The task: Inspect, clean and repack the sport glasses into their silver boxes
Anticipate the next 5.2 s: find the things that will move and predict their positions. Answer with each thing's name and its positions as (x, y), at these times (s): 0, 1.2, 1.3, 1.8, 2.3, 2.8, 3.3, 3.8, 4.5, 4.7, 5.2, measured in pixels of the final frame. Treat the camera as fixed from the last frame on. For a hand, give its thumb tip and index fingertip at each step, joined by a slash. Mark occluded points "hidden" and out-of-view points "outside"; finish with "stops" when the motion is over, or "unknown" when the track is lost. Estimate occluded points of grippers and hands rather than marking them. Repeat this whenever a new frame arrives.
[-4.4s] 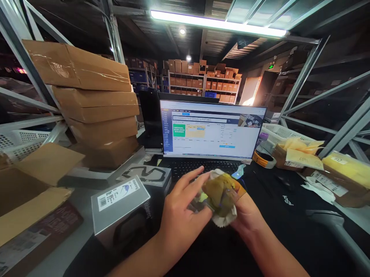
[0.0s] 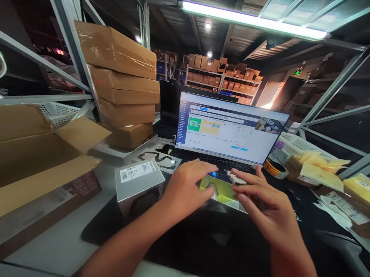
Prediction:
sport glasses with yellow-blue lens: (217, 183) (219, 192) (214, 192) (223, 173) (220, 171) (246, 183) (241, 175) (237, 173) (238, 183) (235, 188) (234, 187)
white cleaning cloth: (237, 179) (223, 202) (227, 207) (241, 190) (221, 197) (263, 195) (232, 199) (232, 203) (288, 176) (259, 167) (260, 166)
left hand: (207, 183)/(220, 171) (208, 185)/(219, 183) (204, 185)/(217, 180) (203, 178)/(208, 157) (219, 193)/(218, 172) (223, 197)/(238, 196) (225, 194)/(231, 192) (225, 192)/(232, 189) (228, 193)/(233, 193) (230, 196)/(237, 192) (226, 194)/(234, 189)
right hand: (239, 195)/(231, 190) (233, 197)/(235, 201) (231, 200)/(235, 204) (243, 190)/(257, 197) (232, 200)/(234, 211) (260, 180)/(280, 192) (241, 191)/(261, 208) (236, 196)/(256, 198) (294, 183)/(298, 176) (256, 192)/(248, 177) (254, 188)/(243, 178)

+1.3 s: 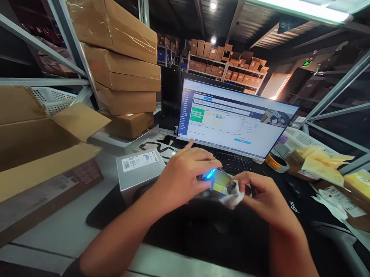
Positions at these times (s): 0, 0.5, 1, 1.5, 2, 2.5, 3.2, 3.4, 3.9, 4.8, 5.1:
sport glasses with yellow-blue lens: (219, 183) (228, 164) (226, 162) (253, 176) (248, 167) (243, 165) (244, 175) (241, 180) (240, 178) (246, 179) (250, 183)
white cleaning cloth: (231, 198) (250, 182) (246, 192) (319, 191) (276, 194) (273, 199) (347, 172) (329, 161) (327, 159) (325, 165) (329, 166)
left hand: (209, 176)/(223, 172) (208, 169)/(214, 148) (224, 184)/(224, 163) (228, 188)/(244, 188) (230, 185)/(237, 184) (230, 183)/(238, 180) (233, 185)/(239, 185) (236, 188)/(243, 184) (231, 185)/(240, 181) (234, 189)/(240, 187) (235, 190)/(239, 191)
right hand: (235, 192)/(240, 196) (249, 182)/(263, 189) (238, 191)/(240, 202) (269, 172)/(287, 185) (247, 183)/(268, 200) (241, 187)/(262, 191) (303, 176)/(310, 170) (264, 185)/(257, 169) (262, 181)/(252, 170) (303, 157)/(304, 152) (315, 160)/(316, 155)

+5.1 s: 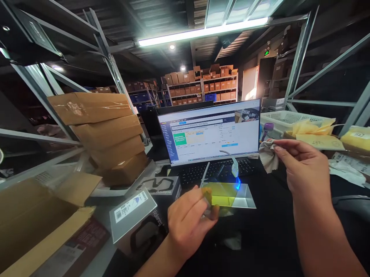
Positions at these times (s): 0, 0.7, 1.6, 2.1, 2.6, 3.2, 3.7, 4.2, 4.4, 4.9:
sport glasses with yellow-blue lens: (222, 192) (226, 192) (211, 193) (204, 176) (200, 173) (179, 172) (210, 174) (221, 184) (217, 185) (216, 187)
white cleaning cloth: (268, 155) (273, 168) (224, 177) (210, 181) (257, 188) (275, 192) stops
left hand: (213, 203)/(211, 204) (215, 207)/(211, 209) (212, 200)/(211, 196) (201, 192)/(204, 190) (197, 186)/(196, 181) (188, 180)/(179, 176) (202, 192)/(197, 184) (193, 179)/(186, 168) (188, 180)/(186, 175) (188, 187)/(188, 184)
right hand: (275, 147)/(275, 142) (279, 183)/(284, 167) (225, 198)/(211, 188) (214, 203)/(198, 200) (256, 185)/(253, 186) (207, 199)/(196, 193) (236, 170)/(231, 169) (253, 172)/(246, 173) (249, 169)/(240, 169) (236, 166)/(230, 163)

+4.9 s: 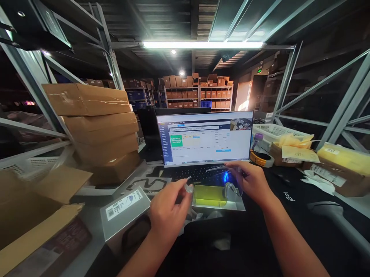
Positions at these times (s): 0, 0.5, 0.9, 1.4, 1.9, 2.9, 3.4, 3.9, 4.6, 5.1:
sport glasses with yellow-blue lens: (213, 187) (213, 192) (214, 192) (215, 193) (217, 197) (222, 196) (224, 200) (212, 184) (195, 179) (197, 180)
white cleaning cloth: (264, 195) (264, 195) (264, 195) (264, 195) (264, 195) (264, 195) (264, 195) (248, 192) (208, 182) (208, 191)
left hand: (188, 186)/(188, 182) (186, 188)/(189, 185) (187, 190)/(189, 187) (188, 193)/(192, 190) (190, 197)/(193, 194) (200, 205)/(202, 207) (212, 211)/(209, 230) (203, 198)/(204, 215) (196, 197)/(197, 214) (195, 194)/(197, 212)
right hand: (231, 169)/(226, 166) (230, 172)/(224, 169) (226, 173)/(221, 172) (226, 175)/(221, 172) (222, 178)/(218, 175) (217, 182)/(216, 182) (220, 184)/(216, 179) unknown

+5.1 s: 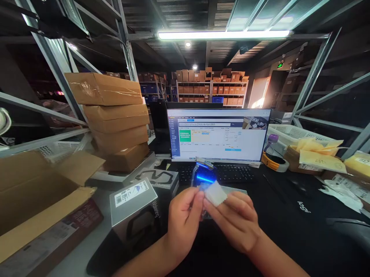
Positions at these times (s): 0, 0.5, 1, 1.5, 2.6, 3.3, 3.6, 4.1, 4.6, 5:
sport glasses with yellow-blue lens: (204, 178) (207, 174) (213, 178) (212, 180) (206, 176) (211, 180) (208, 179) (208, 175) (213, 178) (217, 180)
white cleaning cloth: (216, 193) (221, 215) (207, 224) (204, 227) (206, 221) (202, 229) (201, 223) (258, 193) (296, 207) (296, 207)
left hand: (201, 193)/(202, 211) (194, 200)/(200, 216) (207, 203)/(202, 221) (202, 201)/(199, 220) (194, 197)/(199, 212) (199, 199)/(199, 220) (199, 193)/(199, 214) (192, 192)/(197, 209) (200, 196)/(203, 212) (202, 199)/(203, 216)
right hand: (221, 204)/(208, 197) (224, 188)/(225, 182) (213, 210)/(232, 200) (207, 213)/(234, 217) (214, 200)/(228, 201) (210, 210)/(223, 226) (217, 210)/(212, 229) (262, 182)/(258, 184) (267, 178)/(264, 176) (237, 179)/(231, 175)

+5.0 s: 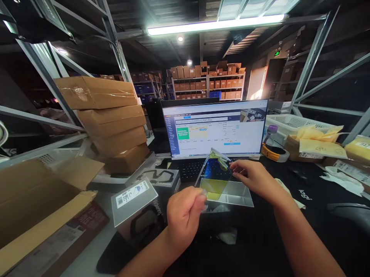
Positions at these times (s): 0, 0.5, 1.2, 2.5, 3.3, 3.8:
sport glasses with yellow-blue lens: (215, 175) (217, 177) (220, 190) (216, 192) (221, 192) (229, 186)
left hand: (199, 194)/(202, 211) (200, 197)/(202, 214) (190, 192)/(195, 208) (200, 173)/(202, 172) (206, 181)/(205, 177) (196, 188)/(206, 184)
right hand: (236, 173)/(230, 169) (235, 174)/(230, 172) (249, 183)/(237, 173) (248, 192)/(240, 191) (251, 189)/(242, 187) (250, 166)/(244, 163)

